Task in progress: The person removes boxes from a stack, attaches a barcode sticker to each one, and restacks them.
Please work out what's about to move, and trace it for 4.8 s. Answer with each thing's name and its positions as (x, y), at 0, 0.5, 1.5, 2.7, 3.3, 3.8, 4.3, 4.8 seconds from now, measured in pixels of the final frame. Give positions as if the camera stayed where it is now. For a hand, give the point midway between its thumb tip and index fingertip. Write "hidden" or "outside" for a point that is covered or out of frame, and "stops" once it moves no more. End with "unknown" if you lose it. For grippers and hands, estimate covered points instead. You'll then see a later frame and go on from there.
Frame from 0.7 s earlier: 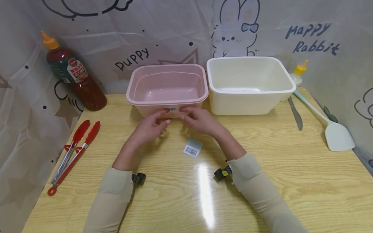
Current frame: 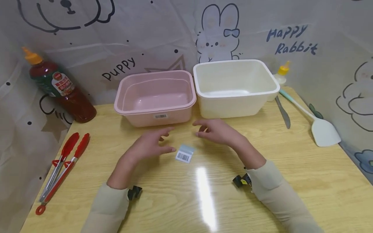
white barcode sticker: (184, 157) (184, 157) (188, 131) (190, 128) (187, 127) (189, 130) (188, 132) (189, 133)
light blue sticker backing paper: (186, 152) (186, 153) (188, 128) (189, 125) (187, 124) (188, 128) (187, 131) (189, 135)
left hand: (175, 137) (184, 152) (185, 133) (186, 124) (182, 124) (183, 128) (181, 129) (181, 132)
right hand: (194, 129) (196, 130) (192, 120) (192, 123) (193, 122) (194, 124) stops

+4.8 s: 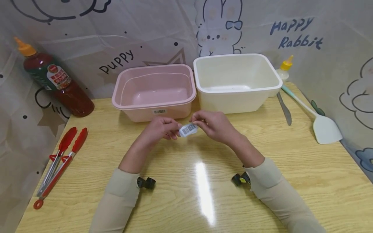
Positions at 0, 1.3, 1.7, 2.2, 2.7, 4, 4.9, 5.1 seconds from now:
white barcode sticker: (189, 129) (195, 113) (206, 111) (227, 109) (237, 106) (240, 102) stops
light blue sticker backing paper: (188, 131) (190, 144) (188, 142) hidden hidden hidden hidden hidden
left hand: (181, 128) (183, 138) (195, 114) (219, 112) (230, 110) (233, 109) (232, 109) (232, 112)
right hand: (192, 122) (201, 109) (212, 109) (232, 107) (241, 103) (245, 100) stops

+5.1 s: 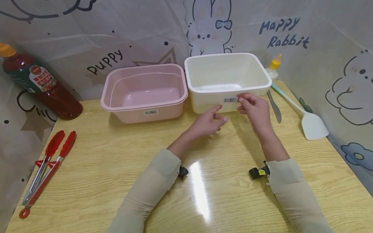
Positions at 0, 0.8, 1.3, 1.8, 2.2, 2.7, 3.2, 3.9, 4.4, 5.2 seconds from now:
left hand: (223, 111) (227, 107) (226, 106) (228, 105) (225, 105) (228, 105) stops
right hand: (236, 98) (237, 97) (237, 97) (228, 102) (235, 98) (231, 100) (232, 103) (232, 102) (236, 101) (233, 102)

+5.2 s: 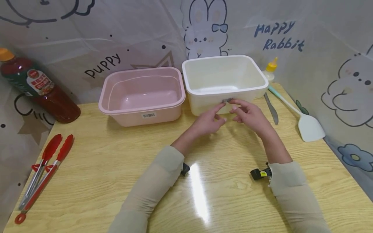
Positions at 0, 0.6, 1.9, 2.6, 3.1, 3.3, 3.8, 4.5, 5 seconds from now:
left hand: (225, 110) (220, 111) (119, 103) (98, 90) (101, 88) (104, 88) (111, 92) (111, 94) (112, 95)
right hand: (230, 104) (226, 107) (252, 80) (260, 65) (254, 64) (253, 65) (251, 68) (253, 70) (257, 67)

